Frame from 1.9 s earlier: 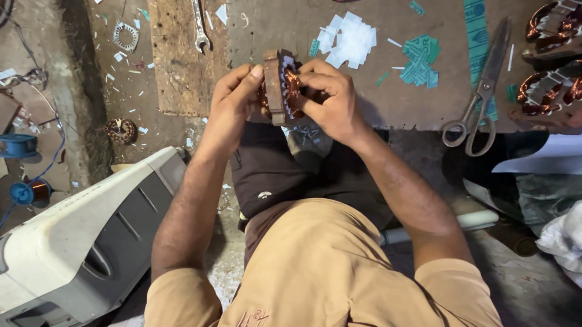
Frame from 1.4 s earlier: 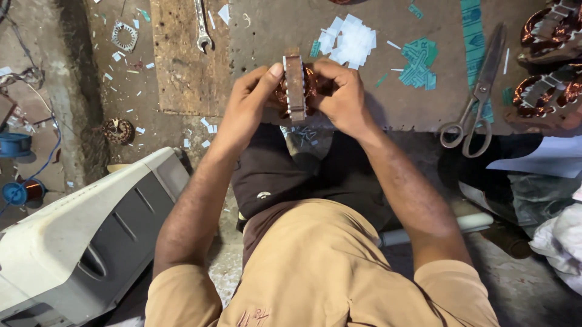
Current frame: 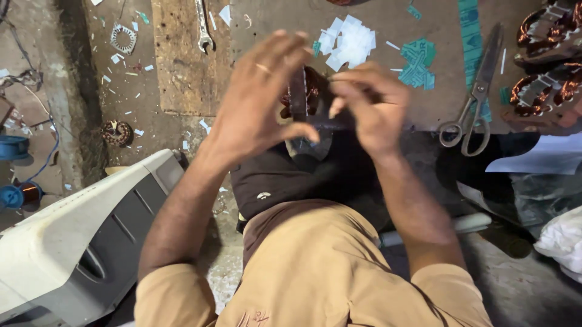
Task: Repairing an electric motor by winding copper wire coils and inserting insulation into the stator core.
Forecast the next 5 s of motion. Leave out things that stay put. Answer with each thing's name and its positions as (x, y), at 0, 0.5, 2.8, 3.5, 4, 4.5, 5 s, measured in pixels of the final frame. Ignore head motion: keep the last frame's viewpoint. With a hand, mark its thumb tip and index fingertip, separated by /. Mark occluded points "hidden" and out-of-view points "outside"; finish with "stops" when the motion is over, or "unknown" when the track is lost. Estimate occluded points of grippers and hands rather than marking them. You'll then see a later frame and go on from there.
stator core with copper windings: (299, 93) (272, 47) (287, 92) stops
copper wire coil loop: hidden hidden (394, 39) (353, 135) (330, 153) (349, 160) (336, 159)
left hand: (318, 140)/(305, 51) (259, 38)/(249, 30) (214, 49)/(224, 12) (286, 126)/(311, 135) (268, 140)/(272, 149) (275, 152)/(276, 160) (268, 144)/(271, 158)
right hand: (340, 86)/(338, 81) (331, 98)/(331, 96) outside (371, 142)/(361, 132) (384, 173)/(382, 163) (440, 172)/(423, 162) (416, 174)/(404, 178)

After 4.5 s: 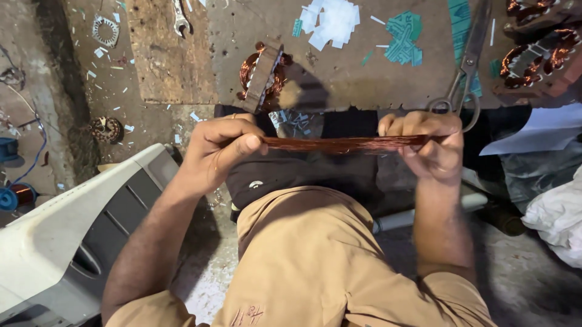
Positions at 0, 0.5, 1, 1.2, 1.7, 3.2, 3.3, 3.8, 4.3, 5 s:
copper wire coil loop: (335, 144) (322, 145) (318, 149) (327, 141) (322, 121) (365, 92) (365, 93) (349, 111) (350, 102) (345, 102)
left hand: (258, 141)/(261, 149) (251, 132)/(256, 147) (253, 131)/(255, 144) (255, 129)/(259, 145) (258, 96)/(266, 119) (266, 70)/(268, 65) (240, 59)/(238, 50) (231, 65)/(233, 61) (253, 76)/(256, 73) (250, 81)/(253, 76)
right hand: (428, 152)/(411, 143) (405, 155)/(394, 160) (393, 156)/(381, 160) (411, 141)/(393, 154) (390, 125)/(376, 127) (353, 119)/(356, 113) (353, 121)/(358, 114) (331, 135)/(336, 123) (298, 104)/(296, 91) (285, 101)/(289, 97)

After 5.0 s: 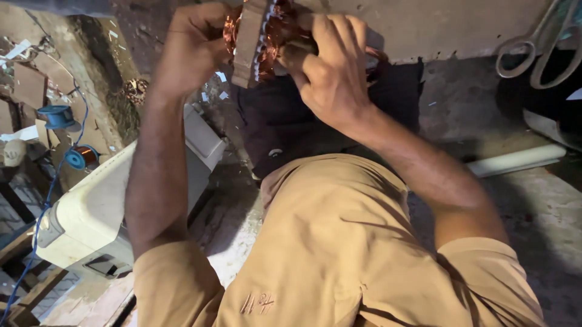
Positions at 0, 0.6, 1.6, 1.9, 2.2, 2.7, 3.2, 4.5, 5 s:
stator core with copper windings: (252, 41) (254, 43) (262, 40) (261, 40) (265, 39) (270, 35) (270, 35) (270, 35) (274, 38)
copper wire coil loop: (369, 56) (293, 61) (312, 63) (316, 65) (327, 43) (371, 58) stops
small green insulation paper piece: hidden hidden hidden hidden hidden hidden (426, 43) (315, 49) hidden
left hand: (245, 41)/(247, 34) (239, 39)/(237, 15) (246, 25)/(250, 10) (251, 22)/(249, 0) (245, 20)/(250, 3) outside (217, 99)/(200, 104) (173, 51)/(188, 52) (252, 27)/(259, 7)
right hand: (290, 64)/(294, 57) (319, 49)/(307, 42) (311, 37)/(309, 32) (312, 39)/(308, 34) (312, 72)/(313, 66) (485, 0)/outside (419, 59)/(429, 44) (326, 58)/(332, 43) (304, 42)/(322, 41)

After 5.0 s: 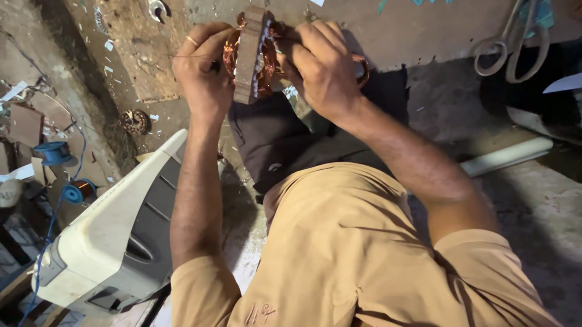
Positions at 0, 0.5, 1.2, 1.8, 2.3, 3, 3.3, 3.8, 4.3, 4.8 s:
copper wire coil loop: (358, 69) (358, 69) (358, 69) (358, 69) (358, 69) (358, 69) (341, 58) (330, 58) (324, 65) (329, 79)
small green insulation paper piece: hidden hidden hidden (333, 96) (312, 142) hidden hidden hidden hidden hidden
left hand: (231, 48)/(235, 30) (233, 47)/(233, 24) (210, 30)/(213, 23) (319, 103)/(314, 76) (289, 141)/(275, 132) (230, 77)/(234, 62) (229, 79)/(233, 64) (231, 81)/(231, 69) (233, 42)/(231, 26) (242, 45)/(242, 36)
right hand: (279, 57)/(296, 55) (281, 66)/(280, 44) outside (341, 101)/(348, 82) (320, 129)/(324, 116) (284, 83)/(295, 73) (287, 82)/(289, 72) (300, 88)/(295, 74) (366, 76)/(363, 79) (379, 96)/(379, 80)

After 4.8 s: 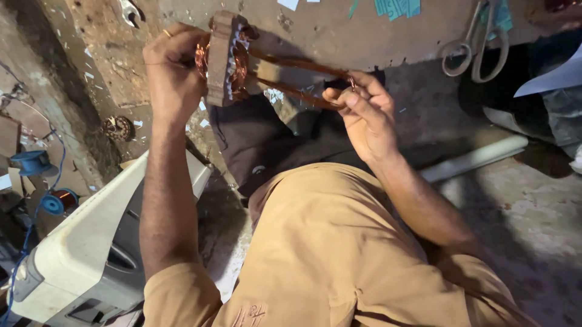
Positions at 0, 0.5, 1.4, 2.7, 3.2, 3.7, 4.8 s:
stator core with copper windings: (223, 59) (217, 53) (192, 52) (192, 52) (192, 52) (192, 52) (221, 56)
copper wire coil loop: (302, 80) (296, 79) (339, 83) (255, 87) (267, 43) (261, 51) (258, 43)
left hand: (210, 47)/(210, 38) (208, 53)/(210, 42) (364, 48)/(351, 30) unknown
right hand: (350, 96)/(349, 80) (349, 105)/(346, 101) (368, 83)/(366, 83) (309, 100)/(304, 99) (285, 49)/(273, 34) (258, 83)/(256, 74) (255, 89)/(255, 77)

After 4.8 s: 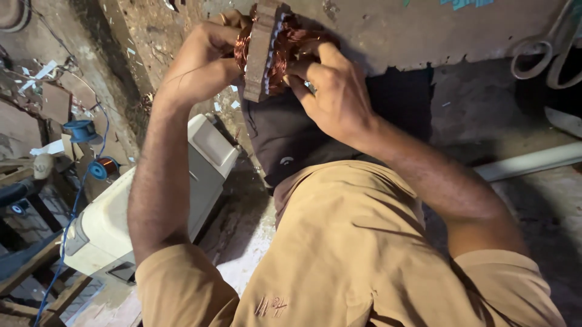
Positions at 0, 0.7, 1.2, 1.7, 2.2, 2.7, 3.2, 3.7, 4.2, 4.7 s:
stator core with copper windings: (262, 52) (265, 52) (263, 53) (258, 54) (257, 56) (250, 56) (246, 57) (249, 63) (249, 70) (244, 78)
copper wire coil loop: (307, 44) (304, 39) (305, 35) (299, 33) (301, 34) (301, 45) (300, 43) (304, 45) (307, 73) (291, 57)
left hand: (254, 64)/(260, 59) (257, 63)/(265, 50) (250, 59)/(249, 55) (251, 51)/(252, 39) (253, 49)/(256, 33) (250, 42)/(251, 28) (250, 43)/(251, 24) (251, 50)/(250, 32) (240, 62)/(243, 52) (245, 56)/(251, 44)
right hand: (291, 81)/(292, 69) (291, 82)/(290, 66) (290, 86)/(291, 70) (305, 77)/(295, 68) (300, 80)/(278, 74) (299, 97)/(285, 80) (284, 104)/(288, 75) (300, 101)/(302, 86) (330, 84)/(346, 70) (301, 76)/(289, 54)

